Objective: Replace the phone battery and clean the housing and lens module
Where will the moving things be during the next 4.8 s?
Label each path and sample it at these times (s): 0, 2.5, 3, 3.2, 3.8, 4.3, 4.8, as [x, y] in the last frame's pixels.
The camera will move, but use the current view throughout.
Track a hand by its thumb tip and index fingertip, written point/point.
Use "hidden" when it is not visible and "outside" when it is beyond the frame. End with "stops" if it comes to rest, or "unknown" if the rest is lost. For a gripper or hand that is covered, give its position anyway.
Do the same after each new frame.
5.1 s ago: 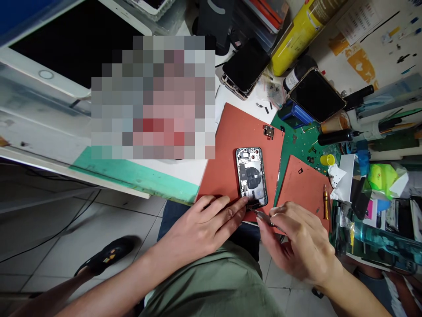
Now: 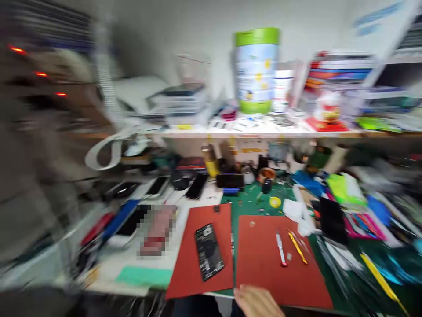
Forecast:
orange and blue battery tin: hidden [196, 164] [198, 190] [199, 206] outside outside [196, 310]

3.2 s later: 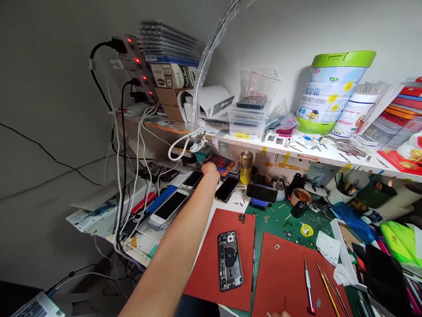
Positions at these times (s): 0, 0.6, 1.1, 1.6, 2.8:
orange and blue battery tin: [234, 210] outside outside outside [226, 298]

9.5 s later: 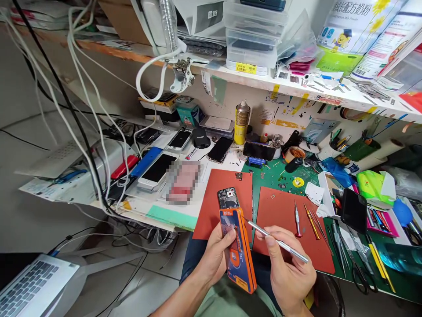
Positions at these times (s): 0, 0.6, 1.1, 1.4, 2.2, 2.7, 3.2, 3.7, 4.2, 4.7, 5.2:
orange and blue battery tin: [237, 250] [237, 247] [236, 244] [236, 243] [233, 233] [235, 233] [238, 234] [248, 257] [241, 252] [239, 243] [238, 234]
silver craft knife: [278, 242] [279, 253] [282, 269] [286, 281] [312, 302] outside outside [418, 288] stops
left hand: [237, 230]/[237, 223] [237, 228]/[236, 224] [236, 225]/[236, 223] [236, 224]/[235, 222] [235, 226]/[229, 218] unknown
right hand: [268, 237]/[268, 238] [268, 250]/[268, 248] [273, 264]/[272, 263] [276, 273]/[275, 276] [305, 304]/[298, 299] outside [400, 271]/[388, 274] [262, 234]/[256, 230] [255, 249]/[255, 241] [253, 279]/[254, 270] [261, 243]/[257, 246]

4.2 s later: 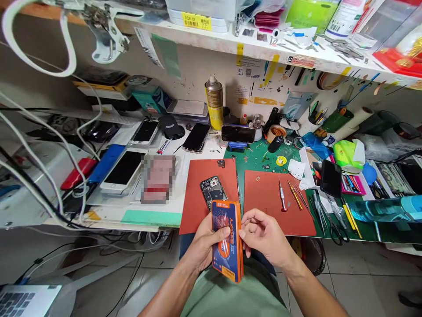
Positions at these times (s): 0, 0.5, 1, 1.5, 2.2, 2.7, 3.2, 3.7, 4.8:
orange and blue battery tin: [226, 240] [225, 231] [222, 223] [215, 231] [229, 217] [219, 215] [219, 223] [218, 211] [257, 270]
clear plastic wrapper: hidden hidden hidden hidden hidden hidden hidden [231, 260] [259, 211]
left hand: [232, 229]/[231, 216] [228, 219]/[226, 210] [232, 220]/[218, 214] [235, 230]/[222, 226] [210, 209]/[211, 208] [200, 211]/[198, 200] [207, 239]/[200, 225] [198, 197]/[205, 193] [243, 243]/[245, 222]
right hand: [238, 236]/[240, 227] [239, 263]/[242, 253] [246, 227]/[243, 231] [251, 226]/[245, 232] [240, 241]/[232, 245] [255, 223]/[260, 209] [245, 218]/[239, 210] [237, 226]/[234, 209] [267, 193]/[269, 195]

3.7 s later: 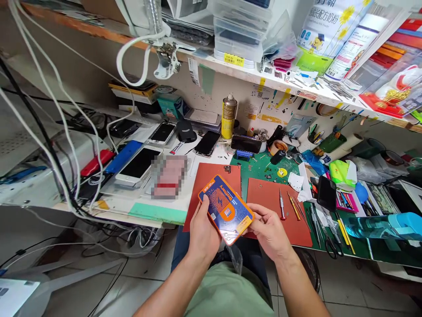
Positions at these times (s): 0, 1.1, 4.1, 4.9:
orange and blue battery tin: [226, 210] [259, 266] [254, 252] [249, 280]
clear plastic wrapper: [235, 255] [264, 210] hidden hidden
left hand: [209, 194]/[214, 192] [248, 238]/[249, 223] [260, 245]/[231, 212] [247, 279]/[249, 252]
right hand: [244, 222]/[240, 209] [273, 195]/[274, 197] [280, 252]/[278, 252] [264, 252]/[256, 254]

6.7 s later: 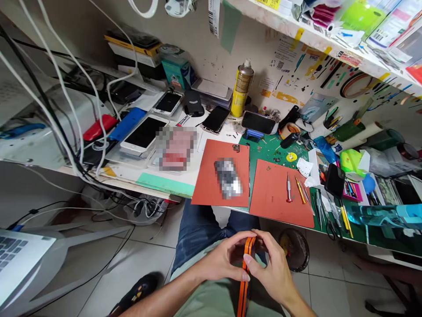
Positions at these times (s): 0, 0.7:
orange and blue battery tin: [246, 275] [255, 249]
left hand: [247, 285]/[255, 236] [242, 234]/[247, 220]
right hand: [248, 255]/[251, 233] [256, 238]/[274, 223]

